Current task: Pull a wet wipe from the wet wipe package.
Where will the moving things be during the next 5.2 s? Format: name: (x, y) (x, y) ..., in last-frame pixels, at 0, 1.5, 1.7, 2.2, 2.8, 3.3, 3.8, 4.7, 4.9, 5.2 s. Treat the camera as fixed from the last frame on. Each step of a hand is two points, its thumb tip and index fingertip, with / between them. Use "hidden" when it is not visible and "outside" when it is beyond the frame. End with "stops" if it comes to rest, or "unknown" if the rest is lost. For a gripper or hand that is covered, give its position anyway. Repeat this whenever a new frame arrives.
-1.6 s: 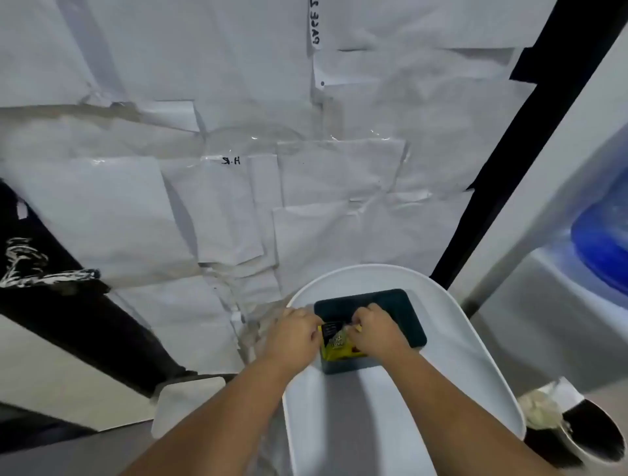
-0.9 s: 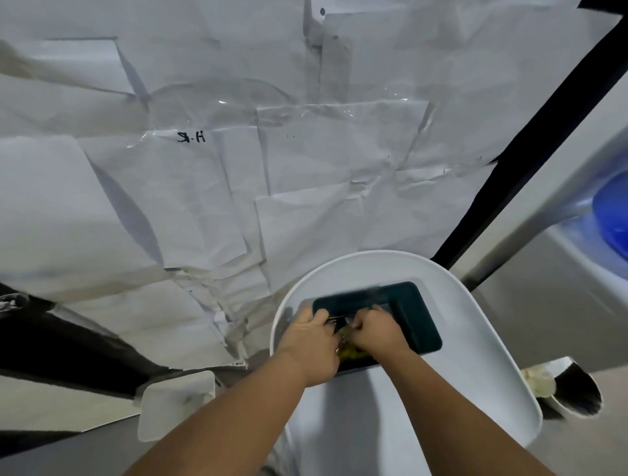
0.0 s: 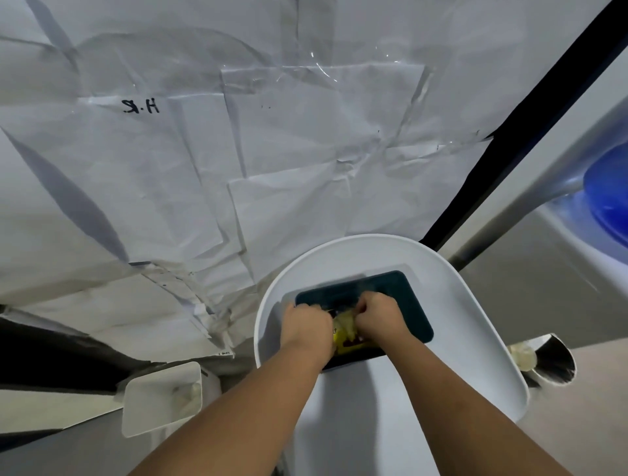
white wet wipe: hidden hidden hidden hidden hidden (346, 321) (349, 316) (354, 306) (355, 305) (339, 298)
right hand: (365, 317)/(358, 316) (345, 322)/(345, 315) (345, 322)/(346, 313) (339, 327)/(341, 318) (351, 316)/(346, 320) (355, 314)/(350, 318) (350, 311)/(347, 305) (367, 296)/(362, 305) (364, 296)/(361, 303) (352, 313)/(350, 310)

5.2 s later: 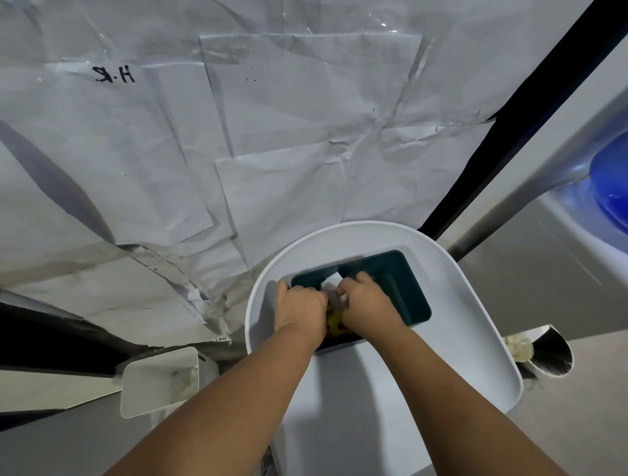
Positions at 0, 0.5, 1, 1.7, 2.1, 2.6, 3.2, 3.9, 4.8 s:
white wet wipe: (333, 285) (345, 290) (352, 277) (348, 268) (341, 301) (348, 286) (339, 282) (360, 270) (341, 317)
yellow and black wet wipe package: (336, 322) (343, 323) (350, 324) (350, 321) (342, 328) (343, 335) (342, 340) (346, 335) (326, 347)
left hand: (315, 318)/(317, 311) (312, 319)/(317, 314) (310, 321)/(314, 319) (322, 314)/(318, 305) (312, 313)/(315, 302) (323, 291)/(320, 276) (306, 316)/(314, 312) (299, 333)/(316, 331) (304, 312)/(318, 304)
right hand: (345, 300)/(344, 297) (353, 298)/(354, 305) (374, 274)/(365, 275) (362, 276)/(364, 273) (356, 314)/(352, 296) (360, 281)/(357, 285) (373, 287)/(362, 276) (378, 268)/(367, 250) (366, 309)/(344, 291)

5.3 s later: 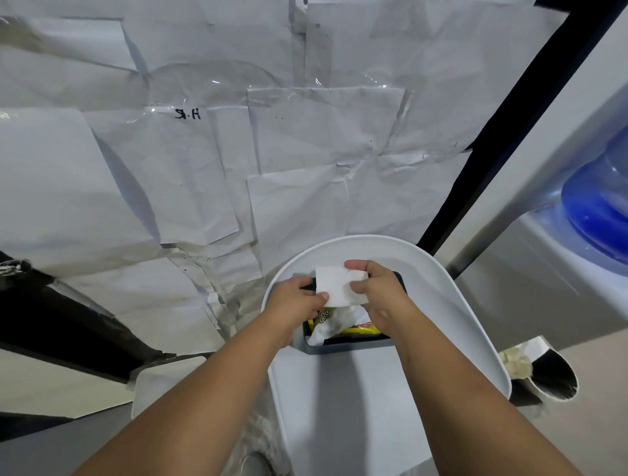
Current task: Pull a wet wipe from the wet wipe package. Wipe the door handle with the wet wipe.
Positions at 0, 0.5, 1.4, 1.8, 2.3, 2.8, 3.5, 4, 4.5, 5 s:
white wet wipe: (339, 286) (325, 292) (308, 291) (306, 295) (299, 287) (308, 309) (292, 309) (277, 313) (219, 320) (123, 354)
left hand: (326, 295)/(316, 283) (303, 281)/(308, 291) (305, 282)/(304, 285) (295, 294)/(286, 288) (259, 302)/(262, 292) (290, 279)/(294, 281) (261, 271)/(268, 273) (275, 326)/(264, 324) (149, 321)/(170, 325) (47, 335)/(85, 330)
right hand: (351, 289)/(344, 267) (340, 290)/(340, 292) (319, 286)/(319, 292) (320, 287)/(320, 292) (346, 280)/(337, 276) (314, 269)/(312, 275) (290, 276)/(286, 293) (291, 265)/(290, 278) (241, 281)/(238, 294) (171, 302)/(157, 312)

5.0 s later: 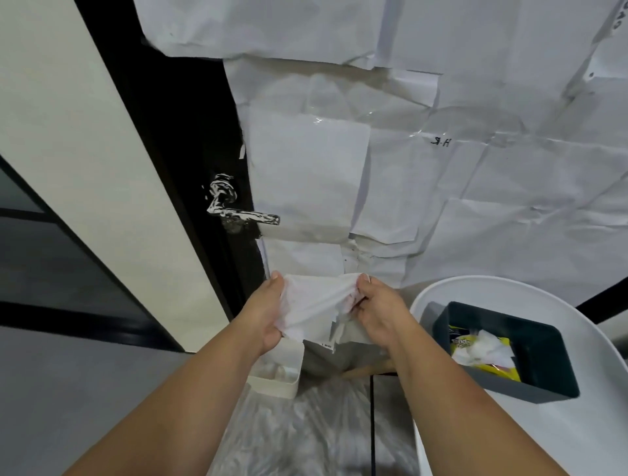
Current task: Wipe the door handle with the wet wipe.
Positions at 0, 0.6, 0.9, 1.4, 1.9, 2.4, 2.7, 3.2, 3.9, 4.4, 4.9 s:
white wet wipe: (315, 305) (264, 296) (271, 286) (286, 246) (272, 229) (267, 233) (265, 250) (268, 222) (266, 221) (257, 222) (247, 219)
left hand: (277, 271)/(290, 278) (241, 266)/(254, 273) (254, 273)/(260, 286) (193, 214)/(157, 211) (193, 184)/(124, 132) (189, 188)/(129, 141) stops
right hand: (358, 279)/(347, 283) (289, 271)/(288, 280) (287, 249)/(280, 256) (300, 231)/(292, 225) (281, 222)/(283, 235) (283, 222)/(277, 234) (286, 235)/(280, 241) (286, 240)/(271, 231) (282, 234)/(271, 226) (279, 234)/(264, 226) (269, 230)/(256, 225)

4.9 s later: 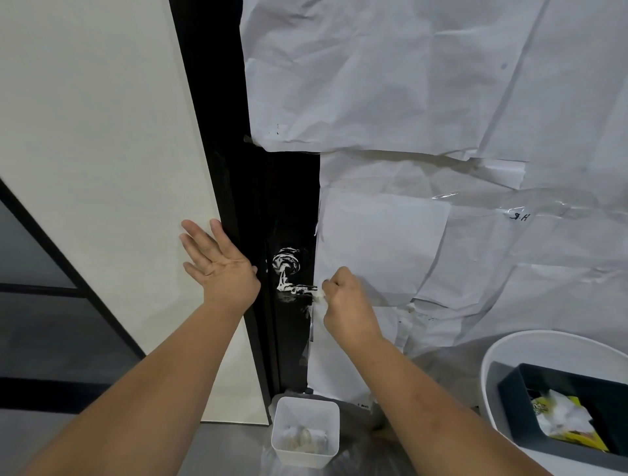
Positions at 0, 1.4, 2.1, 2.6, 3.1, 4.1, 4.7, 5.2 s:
white wet wipe: (321, 295) (314, 301) (315, 308) (318, 311) (324, 309) (358, 269) (330, 295) (309, 289)
left hand: (255, 266)/(204, 224) (241, 257)/(205, 210) stops
right hand: (346, 306)/(332, 302) (339, 320)/(323, 316) (332, 317)/(327, 299) (331, 317)/(324, 302) (337, 304)/(338, 296) (362, 275)/(356, 268) (357, 315)/(339, 305) (338, 317)/(322, 305)

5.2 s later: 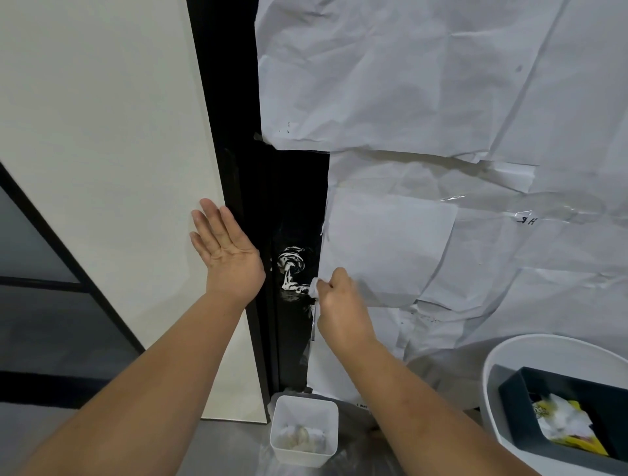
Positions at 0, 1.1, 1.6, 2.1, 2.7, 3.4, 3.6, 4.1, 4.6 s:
white wet wipe: (314, 289) (304, 284) (286, 320) (299, 303) (294, 313) (275, 307) (290, 308) stops
right hand: (342, 317)/(326, 304) (321, 297)/(312, 283) (307, 330)/(294, 325) (304, 308)/(308, 297) (300, 317)/(293, 302) (283, 314)/(275, 300) (297, 313)/(291, 301) (296, 314)/(287, 304) (298, 311)/(296, 306)

